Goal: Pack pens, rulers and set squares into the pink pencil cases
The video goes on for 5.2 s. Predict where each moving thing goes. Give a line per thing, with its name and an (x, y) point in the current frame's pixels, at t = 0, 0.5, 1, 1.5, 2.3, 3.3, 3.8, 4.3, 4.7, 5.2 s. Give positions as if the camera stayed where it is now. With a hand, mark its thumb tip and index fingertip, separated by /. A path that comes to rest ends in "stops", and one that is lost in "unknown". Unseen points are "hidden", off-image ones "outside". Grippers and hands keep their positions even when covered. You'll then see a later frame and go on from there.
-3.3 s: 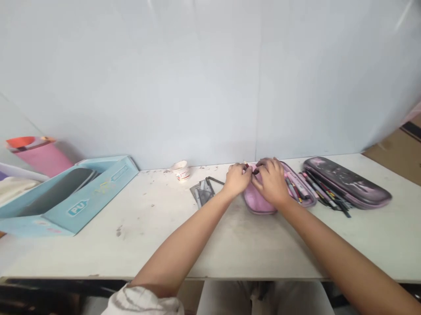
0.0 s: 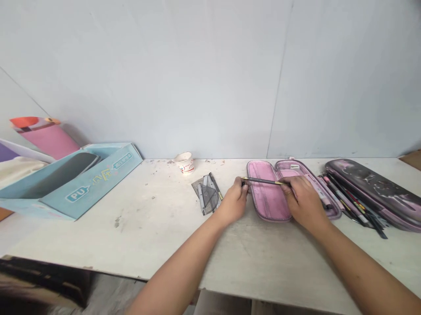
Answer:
black pen with gold trim: (263, 181) (266, 180) (270, 187) (267, 184) hidden hidden hidden hidden hidden hidden
black pen with clip: (216, 186) (216, 186) (216, 186) (216, 186) (216, 186) (216, 186) (218, 186) (271, 168) (314, 180) hidden
wide gray transparent set square: (212, 203) (212, 203) (212, 203) (212, 203) (212, 203) (212, 203) (212, 203) (212, 203) (212, 203) (220, 202)
left hand: (247, 185)/(250, 187) (242, 187)/(246, 173) (248, 198)/(263, 180) (244, 188)/(249, 188) (288, 194)/(288, 183) (210, 187)/(211, 183) (220, 188)/(218, 191) (277, 179)/(280, 188) (299, 188)/(299, 185) (222, 188)/(223, 179)
right hand: (283, 187)/(280, 185) (289, 184)/(284, 182) (286, 188)/(279, 186) (289, 187)/(282, 188) (303, 184)/(299, 180) (220, 197)/(227, 194) (223, 197)/(229, 194) (280, 189)/(282, 188) (303, 187)/(306, 190) (309, 189)/(311, 188)

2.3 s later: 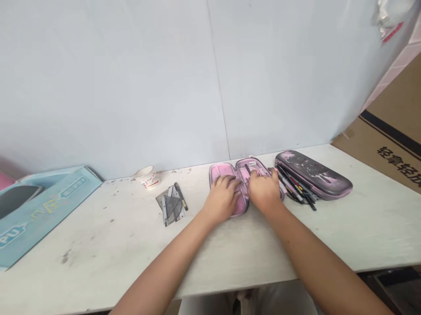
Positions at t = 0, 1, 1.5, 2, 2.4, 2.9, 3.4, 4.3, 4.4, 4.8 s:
black pen with clip: (181, 196) (181, 196) (185, 196) (217, 173) (256, 178) hidden hidden hidden hidden hidden
gray transparent protractor: (171, 207) (171, 207) (171, 207) (171, 207) (171, 207) (179, 206) (187, 206) (183, 196) (181, 195) (210, 186)
wide gray transparent set square: (175, 213) (175, 213) (175, 213) (175, 213) (175, 213) (183, 212) (191, 212) (186, 209) stops
narrow gray transparent set square: (162, 199) (162, 199) (162, 199) (162, 199) (162, 199) (163, 204) (173, 200) (188, 195) stops
left hand: (240, 194)/(242, 183) (173, 201)/(176, 197) (182, 200)/(183, 203) (227, 182)/(233, 190) (252, 186)/(254, 183) (184, 200)/(187, 190) (195, 213)/(186, 195) (186, 200)/(187, 205) (183, 198)/(186, 206) (211, 203)/(208, 186)
right hand: (254, 182)/(253, 179) (183, 209)/(191, 204) (187, 208)/(194, 204) (231, 191)/(236, 189) (255, 185)/(261, 186) (261, 185)/(265, 184) (204, 202)/(208, 202) (191, 195)/(193, 198) (190, 194)/(191, 196) (219, 179)/(219, 177)

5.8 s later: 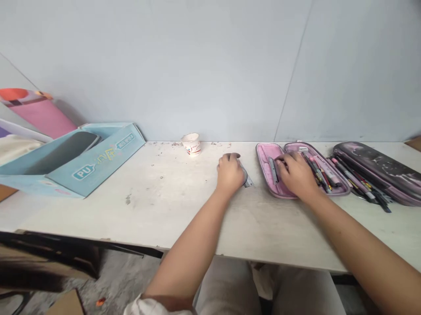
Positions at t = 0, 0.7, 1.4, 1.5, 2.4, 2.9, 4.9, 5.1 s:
wide gray transparent set square: (245, 178) (240, 171) (281, 172) (281, 171) hidden hidden (272, 170) (272, 170)
gray transparent straight ruler: (226, 174) (226, 174) (226, 174) (226, 174) (235, 168) (247, 174) hidden (286, 175)
left hand: (237, 162)/(240, 156) (237, 167)/(233, 154) (280, 180)/(277, 164) (276, 177)/(274, 162) (230, 151)/(240, 152) (240, 152)/(250, 146) (222, 159)/(221, 150) (218, 163)/(216, 153)
right hand: (278, 162)/(275, 161) (238, 165)/(235, 161) (289, 163)/(281, 159) (288, 164)/(280, 161) (247, 141)/(239, 152) (249, 160)/(245, 151) (271, 159)/(269, 155) (248, 169)/(245, 162)

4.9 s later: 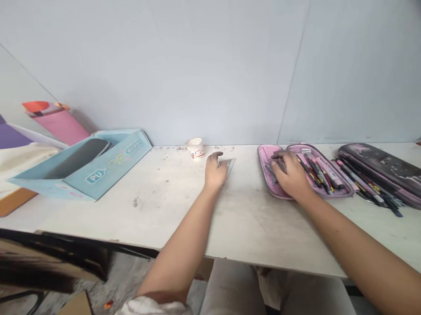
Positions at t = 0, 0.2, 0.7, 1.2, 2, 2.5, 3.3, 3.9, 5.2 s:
pink pencil case with dark embossed lid: (301, 171) (301, 171) (301, 171) (301, 171) (284, 175) (279, 178) (289, 162) (267, 151) (274, 171)
narrow gray transparent set square: (227, 165) (228, 165) (228, 164) (224, 165) (272, 183) (278, 192) hidden hidden hidden
left hand: (225, 163)/(224, 153) (221, 166)/(220, 157) (217, 156)/(212, 158) unknown
right hand: (273, 162)/(271, 158) (251, 171)/(248, 165) unknown

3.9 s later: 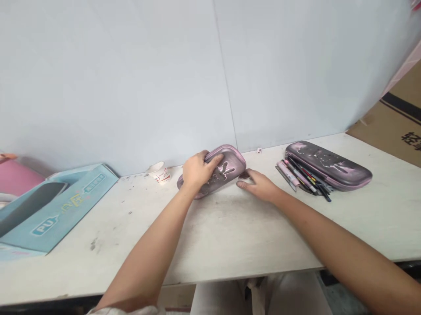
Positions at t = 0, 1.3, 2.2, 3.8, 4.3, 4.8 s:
pink pencil case with dark embossed lid: (213, 171) (223, 188) (219, 187) (107, 219) (98, 234) (107, 219)
left hand: (219, 155)/(210, 163) (239, 169)/(236, 174) (182, 183)/(197, 185) (103, 217)/(106, 206) (118, 217)/(120, 205) (267, 190)/(259, 171)
right hand: (237, 184)/(238, 176) (234, 166)/(238, 170) (238, 164)/(242, 170) (132, 217)/(145, 210) (138, 225)/(139, 226) (286, 160)/(283, 160)

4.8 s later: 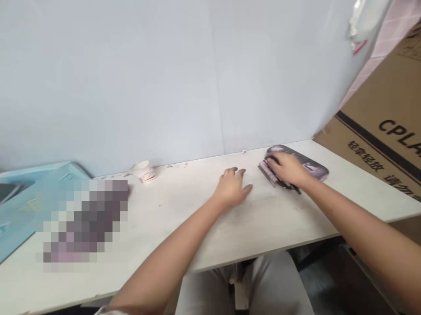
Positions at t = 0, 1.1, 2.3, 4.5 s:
pink pencil case with dark embossed lid: (300, 163) (251, 164) (189, 162) (194, 155)
bunch of assorted pens and rulers: (276, 174) (235, 172) (208, 185) (208, 185)
left hand: (252, 187)/(245, 170) (252, 187)/(241, 165) (191, 176)/(188, 163) (196, 167)/(195, 167)
right hand: (268, 160)/(265, 161) (253, 162)/(256, 158) (234, 170)/(229, 164) (240, 171)/(238, 172)

